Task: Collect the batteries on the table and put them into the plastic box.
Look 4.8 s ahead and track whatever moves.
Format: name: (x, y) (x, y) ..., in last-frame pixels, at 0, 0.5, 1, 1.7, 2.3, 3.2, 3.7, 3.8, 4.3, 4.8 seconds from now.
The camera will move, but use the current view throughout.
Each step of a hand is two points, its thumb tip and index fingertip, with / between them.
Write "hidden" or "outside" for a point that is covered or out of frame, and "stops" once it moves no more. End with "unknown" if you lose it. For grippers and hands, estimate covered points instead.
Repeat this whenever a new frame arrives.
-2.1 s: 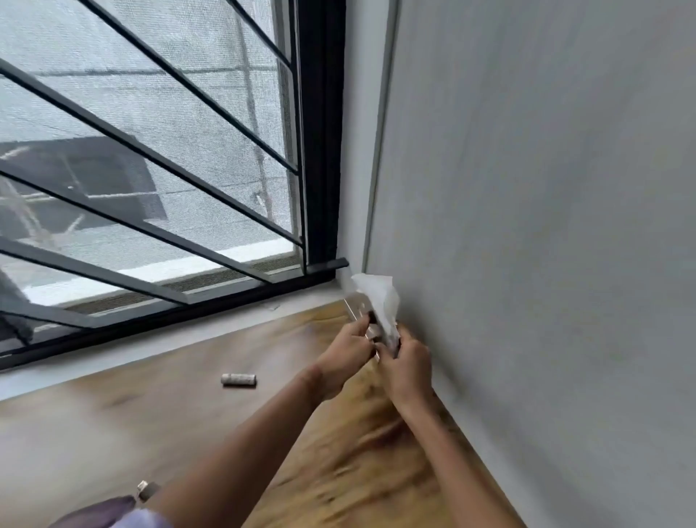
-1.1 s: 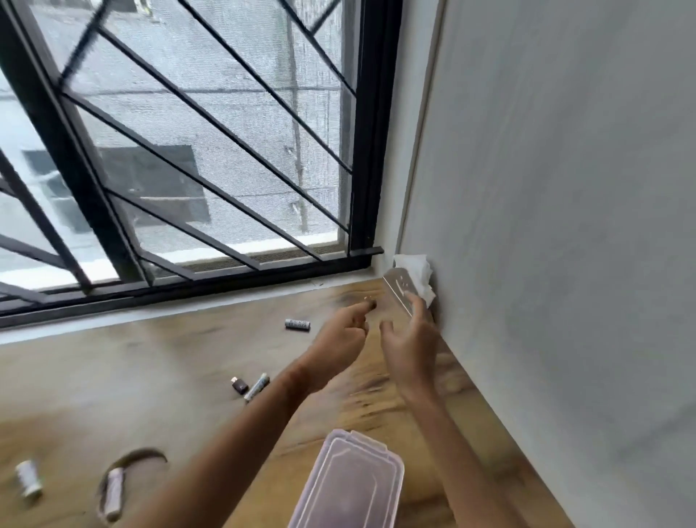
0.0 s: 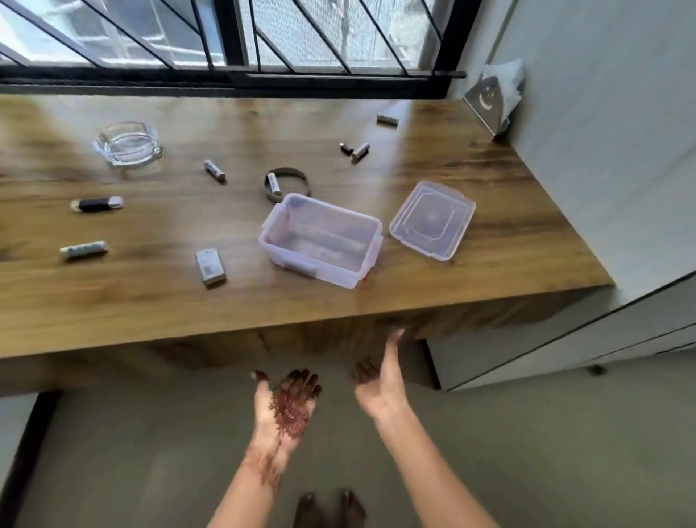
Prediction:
wooden drawer: (368, 335) (362, 338) (364, 360) (365, 358) (385, 406) (385, 396) stops
left hand: (265, 366)/(309, 365) (237, 361)/(291, 357) (239, 380)/(292, 381) (279, 407)/(269, 352) outside/(274, 446) outside/(232, 437) (209, 286)/(168, 243) (186, 266)/(146, 229) (96, 216)/(94, 191) (88, 211)/(108, 217)
right hand: (391, 320)/(358, 332) (396, 322)/(368, 326) (408, 348)/(373, 356) (336, 381)/(351, 340) (341, 497)/(364, 438) outside/(350, 425) (250, 258)/(274, 215) (237, 228)/(260, 193) (203, 221)/(212, 192) (209, 224)/(216, 195)

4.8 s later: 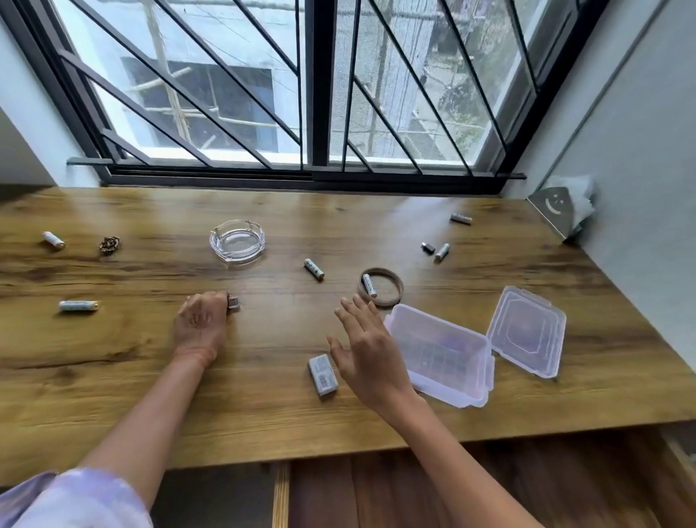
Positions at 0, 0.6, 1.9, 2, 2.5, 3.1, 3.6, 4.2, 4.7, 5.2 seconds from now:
black USB stick with silver ends: (225, 304) (351, 439) outside stops
small black USB adapter: (427, 247) (427, 247) (427, 247) (427, 247) (427, 247) (420, 264) (423, 275) (465, 335) (430, 425) (407, 467)
left hand: (210, 310)/(222, 314) (329, 461)/(350, 428) (379, 410)/(383, 391) (396, 371)/(396, 351) (422, 320)/(413, 306) (424, 335)/(413, 320) (417, 357)/(410, 339) (384, 407)/(380, 384) (375, 462)/(363, 416) (364, 467)/(358, 426)
right hand: (333, 339)/(338, 309) (363, 442)/(363, 414) (401, 438)/(407, 437) (422, 374)/(428, 375) (428, 244)/(431, 248) (437, 253)/(429, 253) (432, 269)/(428, 269) (467, 343)/(470, 334) (441, 433)/(437, 419) (411, 473)/(413, 461)

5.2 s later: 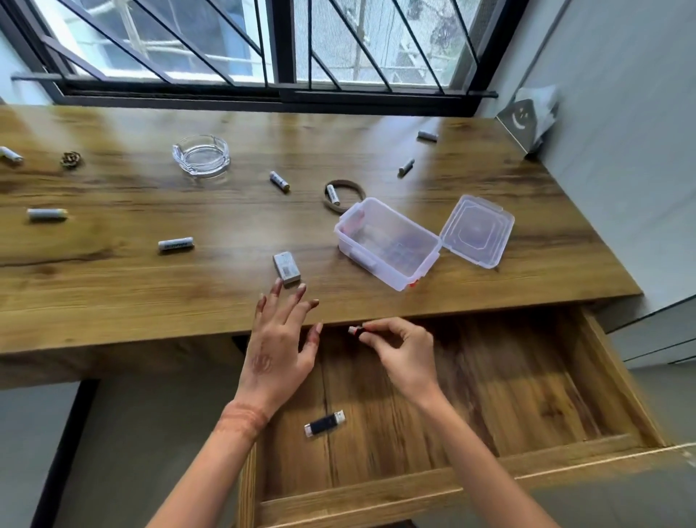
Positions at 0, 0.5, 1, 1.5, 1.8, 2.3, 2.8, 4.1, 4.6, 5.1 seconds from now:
wooden drawer: (440, 412) (440, 412) (440, 412) (454, 423) (460, 434) (454, 407) (431, 352) (426, 392) stops
small black USB adapter: (357, 330) (327, 405) (320, 416) (331, 450) (331, 450) (331, 450) hidden hidden hidden hidden
left hand: (318, 325)/(315, 300) (293, 377)/(292, 348) (291, 424)/(291, 390) outside/(292, 474) outside/(280, 471) (305, 448)/(278, 397) (295, 361)/(278, 320) (277, 368)/(277, 318) (260, 348)/(251, 295) (189, 234)/(175, 185)
right hand: (360, 334)/(362, 324) (330, 398)/(326, 394) (338, 405)/(333, 398) outside/(386, 460) (373, 525)/(389, 454) (364, 438)/(378, 386) (368, 344)/(368, 309) (354, 352)/(360, 303) (318, 311)/(333, 263) (238, 185)/(254, 149)

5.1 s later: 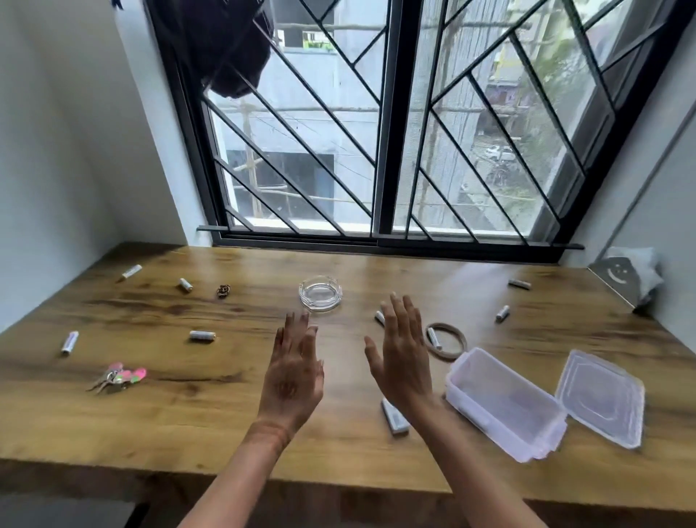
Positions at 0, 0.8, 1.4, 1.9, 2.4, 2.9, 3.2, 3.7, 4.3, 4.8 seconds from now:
clear glass ashtray: (321, 293) (319, 290) (324, 288) (383, 278) (507, 270) (577, 282) (581, 286) stops
left hand: (316, 370)/(315, 329) (311, 304)/(291, 286) (320, 308)/(299, 286) (374, 311)/(366, 280) (487, 273)/(483, 271) (559, 284)/(557, 284) (567, 285)/(565, 283) (576, 278)/(578, 277) (584, 290)/(570, 280) (485, 344)/(477, 334)
right hand: (370, 335)/(383, 304) (328, 291)/(341, 277) (334, 294)/(344, 278) (393, 288)/(402, 265) (515, 283)/(532, 265) (581, 298)/(595, 285) (570, 301)/(596, 288) (579, 296)/(596, 288) (582, 302)/(591, 290) (535, 347)/(538, 338)

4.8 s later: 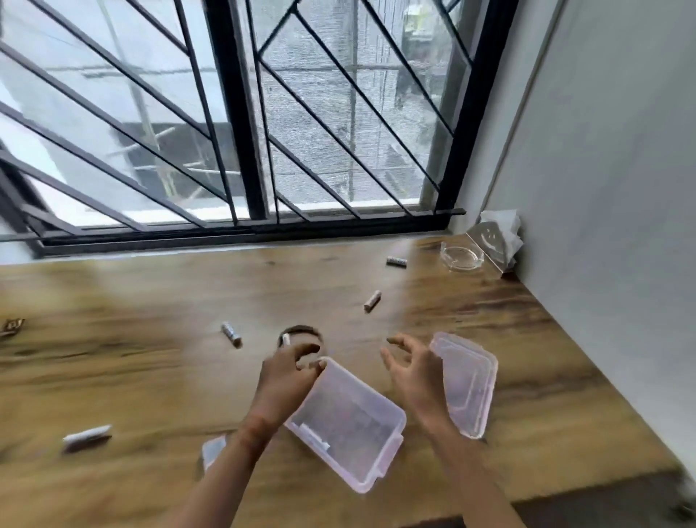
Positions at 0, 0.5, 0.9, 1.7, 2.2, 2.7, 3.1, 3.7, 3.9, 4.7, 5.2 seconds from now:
translucent plastic box with red latches: (346, 424) (338, 420) (246, 376) (168, 355) stops
white battery: (231, 334) (231, 334) (231, 334) (229, 324) (228, 318) (148, 376) stops
white battery: (286, 341) (286, 341) (286, 341) (286, 341) (286, 341) (286, 341) (253, 333) (196, 320) (154, 357) (161, 368) (161, 368)
white battery: (87, 437) (87, 437) (87, 437) (87, 437) (87, 437) (87, 437) (87, 437) (87, 437) (87, 437) (83, 434) (96, 375)
white battery: (372, 300) (372, 300) (372, 300) (372, 300) (372, 300) (372, 300) (372, 300) (372, 300) (372, 300) (372, 300) (344, 301)
left hand: (323, 357)/(320, 342) (283, 408)/(292, 392) (177, 380)/(178, 369) (107, 360)/(106, 362) (113, 360)/(109, 363) (114, 358)/(109, 365) (116, 358)/(110, 365) (114, 358)/(110, 368) (113, 358)/(106, 369) (95, 429)/(85, 429) (103, 364)/(99, 366)
right hand: (383, 348)/(389, 335) (383, 420)/(408, 400) (295, 358)/(296, 343) (214, 321)/(213, 316) (229, 318)/(231, 332) (173, 361)/(157, 361) (273, 325)/(275, 324) (189, 324)/(188, 320) (147, 352)/(146, 354) (327, 307)/(334, 300) (346, 302)/(343, 295)

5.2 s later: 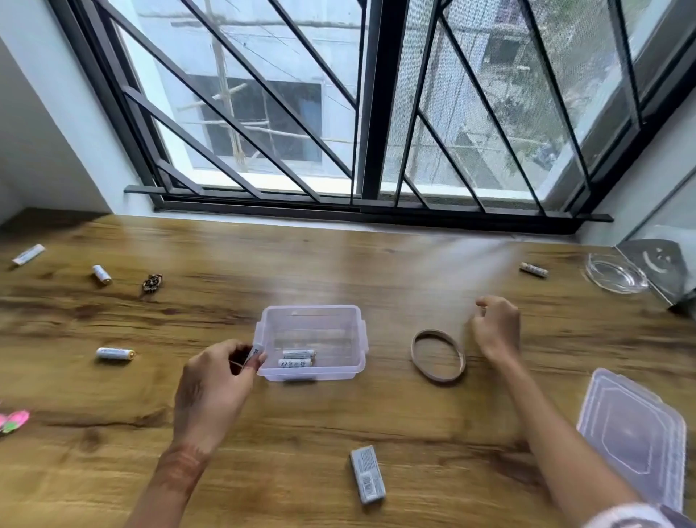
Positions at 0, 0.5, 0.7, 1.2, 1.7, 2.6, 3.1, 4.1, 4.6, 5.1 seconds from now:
white battery: (251, 356) (298, 340) stops
white battery: (482, 310) (327, 320) (304, 322) (299, 336) stops
white battery: (534, 270) (534, 270) (534, 270) (534, 270) (525, 268) (289, 333) (291, 328) stops
white battery: (115, 354) (115, 354) (115, 354) (115, 354) (115, 354) (115, 354) (116, 353) outside (55, 323) (229, 330)
white battery: (101, 274) (101, 274) (101, 274) (101, 274) (101, 274) (101, 274) (101, 274) (91, 270) (99, 289) (318, 339)
left hand: (263, 349)/(256, 349) (290, 320)/(303, 318) (278, 324)/(290, 321) (302, 311)/(309, 304) (335, 291)/(339, 286) (215, 331)/(219, 319) (118, 366)/(131, 343) outside (70, 322)/(68, 309) (249, 342)/(237, 331)
right hand: (488, 313)/(481, 303) (334, 322)/(319, 318) (316, 318)/(305, 318) (380, 286)/(371, 279) (533, 272)/(527, 262) (303, 331)/(296, 334) (188, 308)/(186, 309) (100, 283)/(93, 276) (108, 302)/(101, 299) (332, 342)/(316, 327)

